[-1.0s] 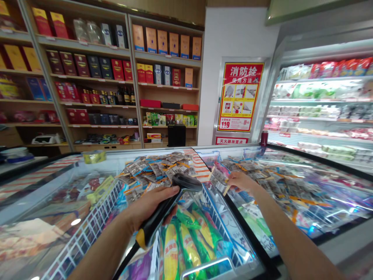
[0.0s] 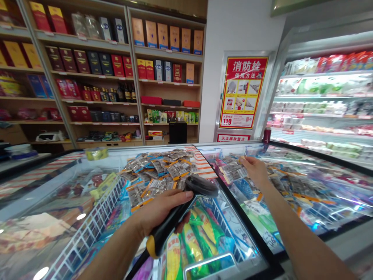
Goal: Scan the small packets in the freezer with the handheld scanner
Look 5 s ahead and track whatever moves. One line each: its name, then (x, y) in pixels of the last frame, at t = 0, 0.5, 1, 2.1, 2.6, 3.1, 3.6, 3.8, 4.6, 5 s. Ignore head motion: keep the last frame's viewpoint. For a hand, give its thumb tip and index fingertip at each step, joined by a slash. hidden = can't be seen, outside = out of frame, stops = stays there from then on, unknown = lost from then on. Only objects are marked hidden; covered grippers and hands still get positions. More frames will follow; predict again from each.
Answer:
black and yellow handheld barcode scanner: (180, 208) (189, 219) (192, 221) (166, 192) (160, 189) (158, 190) (184, 207) stops
small pale-edged snack packet: (232, 170) (232, 181) (231, 182) (255, 167) hidden hidden hidden hidden hidden hidden
left hand: (194, 192)/(189, 211) (206, 203)/(198, 215) (208, 203)/(202, 219) (175, 174)/(176, 193) (168, 173)/(168, 190) (169, 174)/(167, 190) (194, 188)/(193, 207) (196, 189)/(194, 206) (195, 188)/(193, 205) (195, 186)/(196, 204)
right hand: (240, 159)/(238, 161) (233, 164)/(231, 169) (232, 164)/(230, 169) (265, 162)/(267, 160) unknown

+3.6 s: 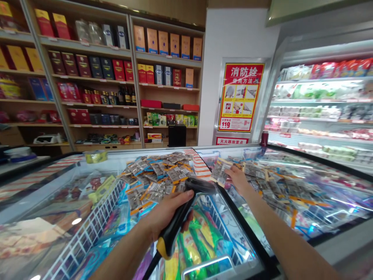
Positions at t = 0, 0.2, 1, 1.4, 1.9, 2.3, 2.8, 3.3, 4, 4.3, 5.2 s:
black and yellow handheld barcode scanner: (183, 210) (184, 210) (183, 211) (184, 211) (182, 208) (178, 205) (189, 188) (213, 195) (152, 51) (150, 115) (197, 203)
small pale-edged snack packet: (221, 171) (220, 172) (219, 171) (219, 171) (219, 171) (220, 169) (225, 167) (237, 163) (237, 164) (236, 164) (226, 169)
left hand: (193, 191)/(192, 210) (195, 192)/(193, 209) (194, 191)/(192, 208) (193, 189)/(195, 207) (191, 187)/(193, 206) (189, 188)/(189, 202) (199, 178)/(196, 190) (219, 184)/(216, 193) (160, 67)/(153, 71) (157, 119)/(155, 128) (205, 188)/(204, 206)
right hand: (225, 171)/(224, 169) (222, 171)/(221, 168) (222, 169)/(222, 166) (222, 169)/(222, 166) (222, 169)/(222, 166) (223, 167)/(223, 165) (229, 165)/(229, 164) (242, 161)/(242, 162) (240, 161)/(242, 163) (240, 163)/(244, 166) (230, 166)/(229, 165)

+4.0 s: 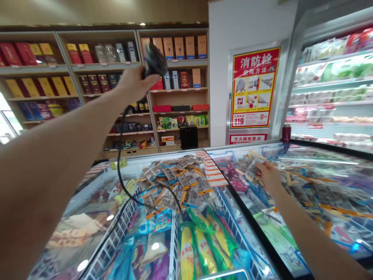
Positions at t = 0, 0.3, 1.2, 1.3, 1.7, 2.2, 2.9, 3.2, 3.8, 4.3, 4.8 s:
black and yellow handheld barcode scanner: (150, 66) (153, 127) (206, 212) (206, 212) (205, 213) (204, 213) (195, 204) (200, 209) (203, 213) (203, 218) (203, 218)
small pale-edged snack packet: (251, 166) (249, 166) (239, 172) (239, 172) (240, 171) (240, 171) (234, 173) (235, 173) stops
left hand: (160, 79)/(154, 84) (161, 131)/(160, 138) (213, 196)/(214, 214) (214, 196)/(214, 215) (212, 195)/(212, 212) (211, 194)/(211, 211) (205, 196)/(201, 209) (212, 203)/(209, 208) (216, 209)/(212, 216) (218, 213)/(212, 221) (217, 212)/(212, 218)
right hand: (254, 163)/(257, 165) (254, 165)/(259, 168) (242, 169)/(241, 167) (242, 169)/(241, 167) (243, 169)/(243, 168) (244, 168)/(246, 169) (238, 171)/(239, 169) (238, 171)/(240, 169) stops

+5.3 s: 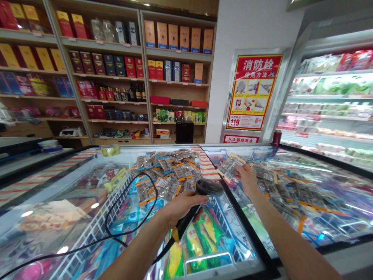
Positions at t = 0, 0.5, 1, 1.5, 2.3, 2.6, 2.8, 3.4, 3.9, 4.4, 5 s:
black and yellow handheld barcode scanner: (195, 205) (191, 199) (192, 200) (192, 200) (169, 186) (165, 187) (157, 184) (173, 190) (191, 202) (194, 205) (188, 198)
small pale-edged snack packet: (231, 167) (230, 166) (230, 167) (230, 166) (254, 172) hidden hidden hidden hidden hidden hidden
small orange-edged snack packet: hidden hidden hidden hidden hidden hidden (198, 179) (214, 171) (233, 171) (232, 169) (217, 178)
left hand: (210, 197)/(205, 204) (206, 193)/(197, 201) (207, 196)/(200, 203) (206, 196)/(200, 202) (182, 178)/(176, 189) (179, 180)/(173, 189) (173, 178)/(165, 186) (187, 183)/(181, 193) (205, 194)/(200, 200) (208, 197)/(204, 204) (202, 190)/(197, 198)
right hand: (234, 166)/(235, 165) (233, 166)/(234, 162) (233, 166)/(234, 163) (234, 165)/(234, 162) (257, 166)/(262, 164) (211, 174)/(210, 175) (202, 174)/(202, 177) (216, 171)/(217, 171) (235, 170)/(236, 170) (234, 168)/(236, 169) (225, 181)/(224, 176)

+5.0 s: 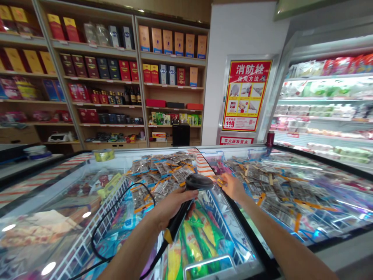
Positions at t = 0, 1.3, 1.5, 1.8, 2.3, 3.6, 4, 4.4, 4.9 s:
small orange-edged snack packet: (214, 180) (228, 172) stops
right hand: (222, 182)/(221, 178) (231, 168)/(228, 172) stops

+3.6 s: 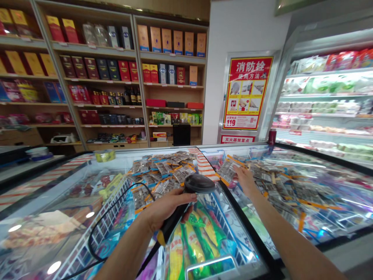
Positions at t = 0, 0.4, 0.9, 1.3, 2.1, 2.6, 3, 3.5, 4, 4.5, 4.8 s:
black and yellow handheld barcode scanner: (184, 203) (182, 201) (189, 202) (188, 203) (163, 189) (161, 189) (150, 194) (155, 197) (172, 203) (176, 207) (177, 209)
small orange-edged snack packet: (230, 170) (230, 169) (231, 169) (230, 168) (252, 166) hidden hidden hidden hidden hidden hidden
small orange-edged snack packet: hidden hidden hidden hidden hidden hidden (185, 175) (198, 174) (227, 166) (224, 171) (224, 170)
left hand: (198, 195)/(195, 202) (195, 194)/(189, 203) (202, 196)/(197, 204) (199, 195)/(197, 205) (175, 177)/(172, 188) (173, 179)/(172, 191) (163, 180)/(161, 189) (169, 184)/(165, 195) (186, 194)/(180, 206) (190, 199)/(186, 207) (191, 201)/(187, 210)
right hand: (232, 166)/(231, 170) (234, 166)/(231, 169) (232, 166)/(231, 170) (233, 166)/(231, 168) (250, 161)/(250, 163) (232, 164)/(231, 166) (190, 173)/(193, 181) (203, 173)/(206, 172) (222, 169)/(223, 167) stops

